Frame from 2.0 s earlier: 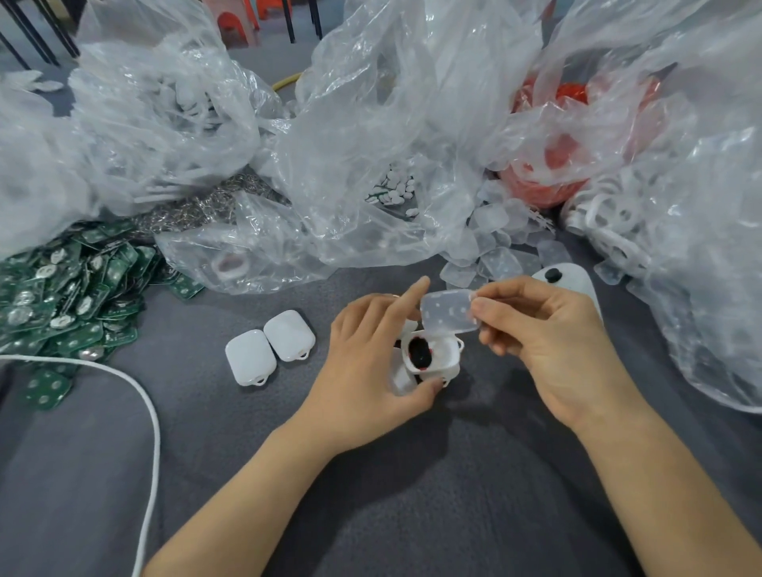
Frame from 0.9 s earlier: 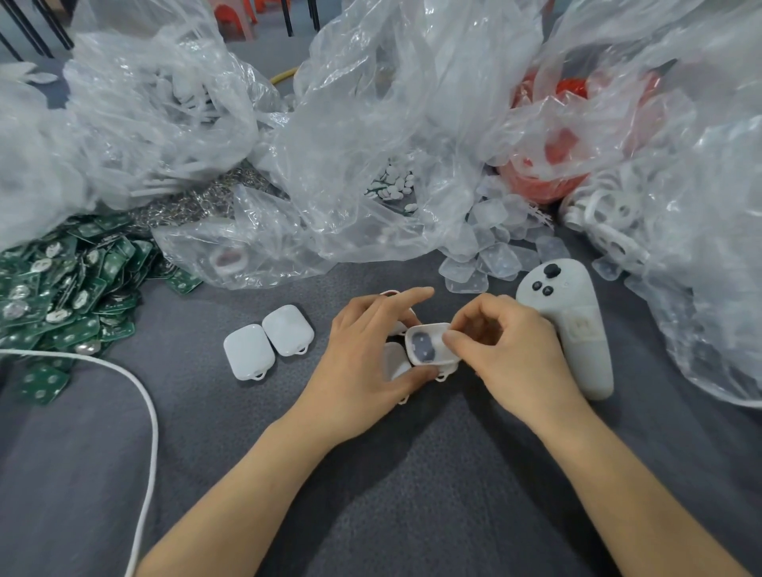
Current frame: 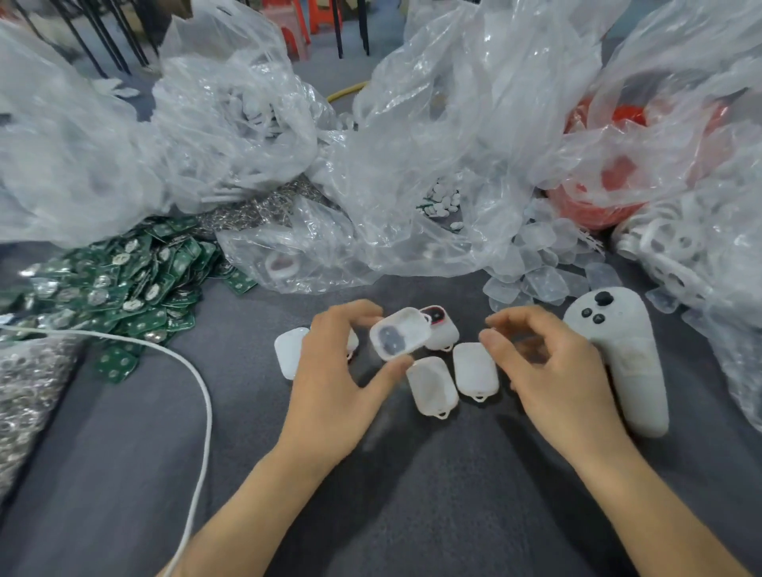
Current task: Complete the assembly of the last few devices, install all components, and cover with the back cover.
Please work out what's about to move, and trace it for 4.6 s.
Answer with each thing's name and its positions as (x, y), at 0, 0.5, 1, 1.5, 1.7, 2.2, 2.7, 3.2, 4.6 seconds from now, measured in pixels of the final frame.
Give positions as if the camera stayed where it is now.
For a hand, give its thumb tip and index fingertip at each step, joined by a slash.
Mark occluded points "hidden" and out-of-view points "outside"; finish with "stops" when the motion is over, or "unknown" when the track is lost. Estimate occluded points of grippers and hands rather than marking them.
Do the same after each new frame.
white device shell with red-ringed lens: (400, 333) (342, 386) (342, 386) (342, 386) (342, 386) (342, 386) (339, 389) (351, 389) (374, 386)
translucent plastic insert: (399, 333) (334, 389) (334, 389) (334, 389) (334, 389) (334, 389) (334, 390) (346, 388) (373, 387)
green circuit board with coin cell: hidden hidden hidden (392, 305) (401, 322) (402, 332) (412, 348) (414, 348) (395, 370)
left hand: (411, 358)/(387, 317) (285, 340)/(268, 332) (198, 247)/(190, 245) (371, 298)/(380, 289) (386, 319)/(397, 291) (335, 330)/(336, 334) (359, 416)/(355, 362) (388, 411)/(334, 338) (378, 414)/(379, 359)
right hand: (483, 331)/(484, 324) (442, 379)/(444, 349) (447, 366)/(444, 341) (457, 319)/(452, 311) (426, 314)/(419, 305) (409, 339)/(405, 334) (425, 347)/(409, 325) (437, 347)/(426, 336) (407, 380)/(394, 352)

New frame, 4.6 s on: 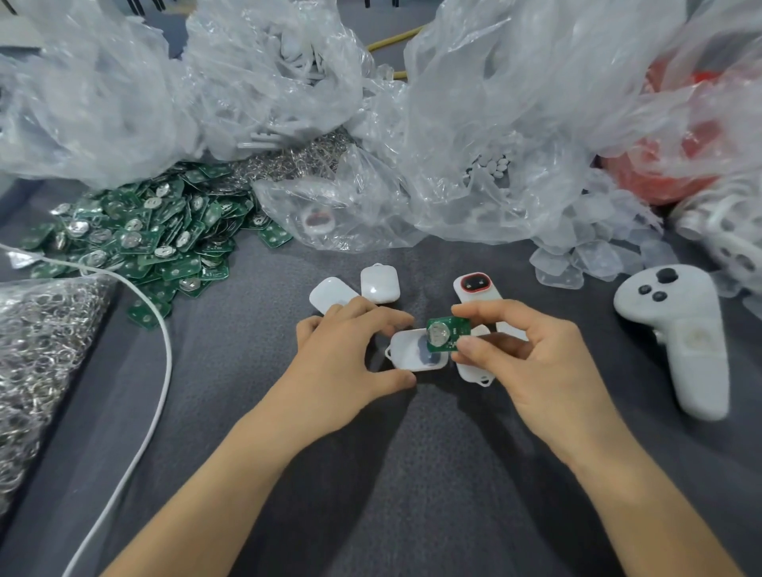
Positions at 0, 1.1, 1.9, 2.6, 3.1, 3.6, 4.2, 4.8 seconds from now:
green circuit board with coin cell: (446, 333) (424, 349) (423, 352) (422, 355) (427, 353) (430, 356) stops
left hand: (422, 377)/(425, 322) (429, 378)/(420, 337) (429, 378)/(418, 338) (427, 376)/(418, 335) (429, 375)/(423, 334) (427, 375)/(426, 334) (429, 378)/(428, 348) (430, 378)/(433, 345)
right hand: (457, 345)/(449, 314) (436, 338)/(421, 315) (436, 344)/(418, 327) (434, 351)/(419, 343) (419, 357)/(416, 340) (420, 363)/(421, 343) (411, 358)/(419, 344) (462, 330)/(455, 322)

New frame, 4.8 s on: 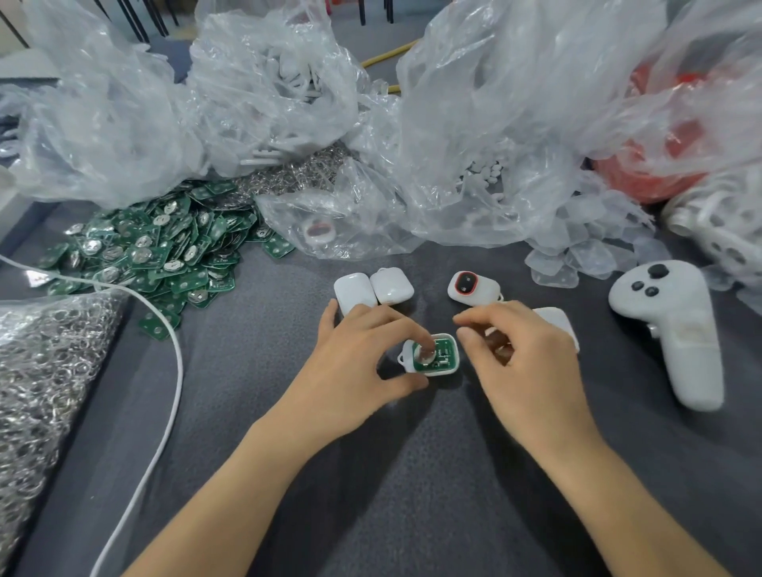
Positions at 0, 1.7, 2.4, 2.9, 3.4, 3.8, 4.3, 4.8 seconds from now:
white device shell with red-ringed lens: (431, 355) (427, 351) (408, 346) (414, 346) (424, 348) (424, 348) (424, 348) (420, 342)
green circuit board with coin cell: (435, 355) (429, 349) (409, 343) (416, 343) (433, 340) (433, 340) (433, 340) (422, 338)
white back cover: hidden hidden hidden hidden (396, 197) (435, 292) (432, 301) (520, 288)
left hand: (431, 379)/(433, 346) (46, 130)/(9, 113) (142, 23)/outside (302, 110)/(299, 113) (395, 176)/(409, 166) (426, 299)/(450, 265) (426, 303)/(418, 300) (445, 361)/(411, 298)
right hand: (460, 331)/(454, 323) (441, 351)/(429, 338) (429, 329)/(418, 332) (424, 347)/(418, 336) (441, 311)/(444, 298) (452, 318)/(458, 279) (451, 313)/(447, 286) (521, 282)/(513, 256)

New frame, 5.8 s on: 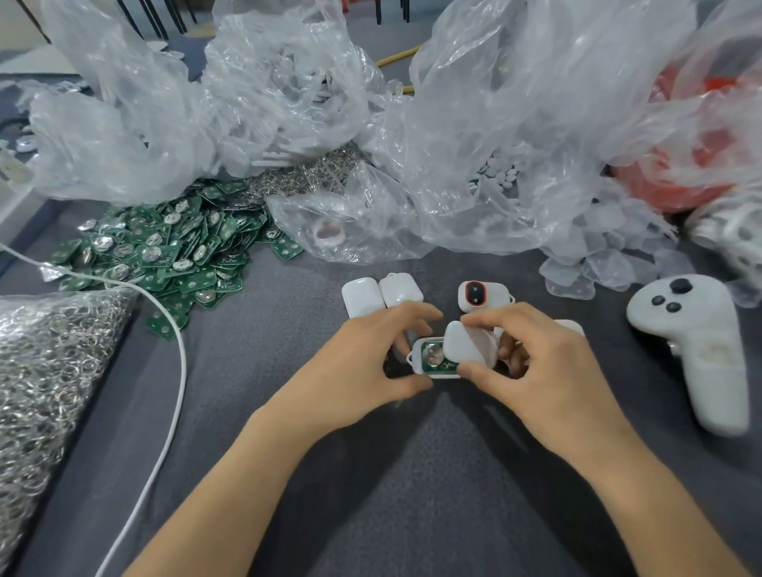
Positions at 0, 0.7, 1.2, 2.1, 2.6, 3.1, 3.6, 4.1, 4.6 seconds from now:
white device shell with red-ringed lens: (438, 358) (443, 359) (449, 361) (455, 351) (464, 328) (453, 335) (453, 346) (454, 333) (450, 318)
white back cover: (469, 344) (447, 355) (451, 357) (456, 348) (464, 326) (454, 334) (453, 344) (454, 330) (450, 316)
left hand: (432, 382)/(445, 322) (431, 375)/(448, 301) (442, 374)/(445, 332) (446, 362)/(447, 339) (447, 324)/(465, 312) (439, 319)/(452, 320) (449, 329)/(456, 335) (452, 330)/(468, 302) (447, 325)/(444, 335)
right hand: (456, 370)/(457, 324) (432, 380)/(430, 336) (442, 377)/(434, 331) (454, 356)/(446, 322) (477, 322)/(462, 295) (462, 330)/(455, 303) (460, 336)/(453, 323) (471, 313)/(456, 310) (466, 316)/(454, 316)

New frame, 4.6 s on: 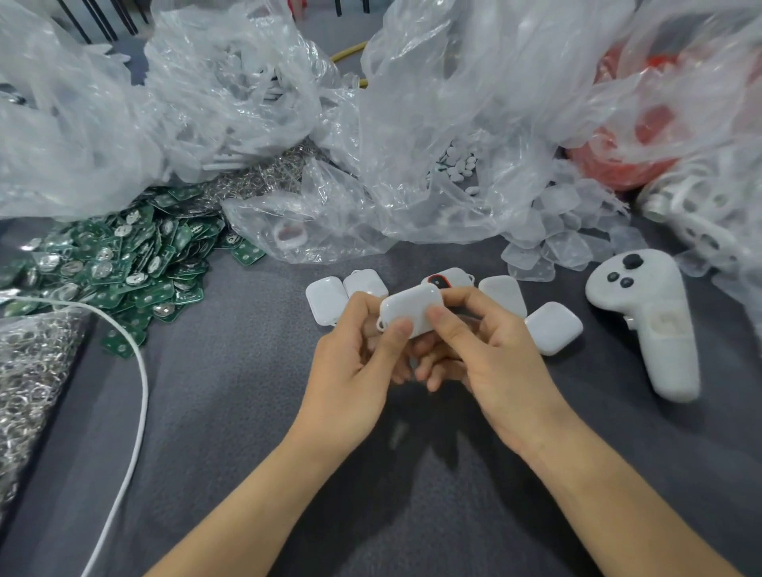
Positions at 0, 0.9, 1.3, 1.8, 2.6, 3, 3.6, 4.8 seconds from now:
white device shell with red-ringed lens: (411, 312) (404, 323) (430, 316) (430, 330) (422, 327) (429, 316) (448, 300) (444, 336)
left hand: (408, 319)/(407, 329) (394, 317)/(383, 370) (406, 313)/(426, 301) (430, 343)/(435, 332) (418, 343)/(423, 336) (432, 323)/(442, 303) (440, 281)/(446, 252) (418, 282)/(435, 273)
right hand: (427, 308)/(417, 309) (423, 313)/(406, 319) (441, 306)/(431, 285) (430, 315)/(429, 305) (417, 329)/(411, 306) (437, 300)/(426, 283) outside (683, 85)/(684, 72)

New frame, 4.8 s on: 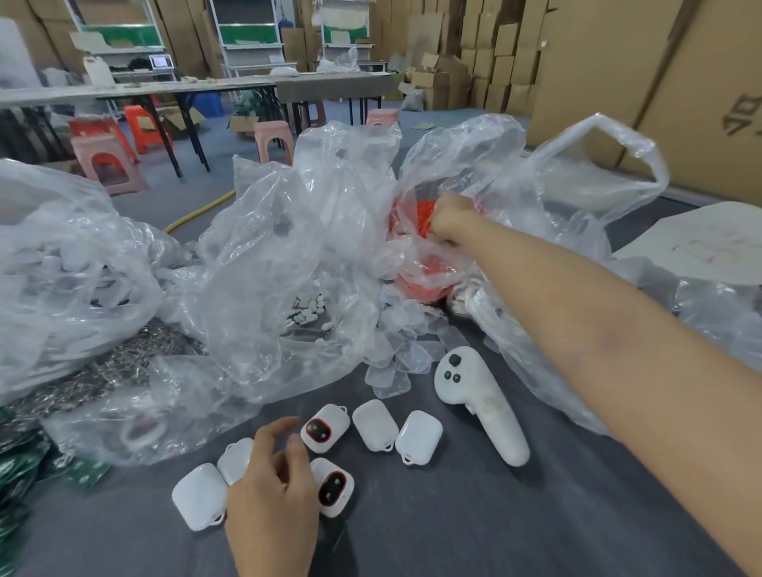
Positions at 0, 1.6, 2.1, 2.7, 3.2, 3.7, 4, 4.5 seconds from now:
white front shell with empty holes: hidden hidden hidden hidden (321, 437) (335, 514) (345, 535) (309, 505)
small red lens ring: hidden hidden hidden hidden hidden (356, 439) (339, 437) (311, 433)
left hand: (295, 439)/(309, 426) (317, 448)/(334, 453) unknown
right hand: (442, 228)/(441, 218) (572, 217)/(585, 213) (522, 261)/(524, 255) (607, 178)/(601, 183) (317, 431)/(339, 445) (331, 399)/(298, 364) (323, 409)/(295, 357) (308, 448)/(296, 412)

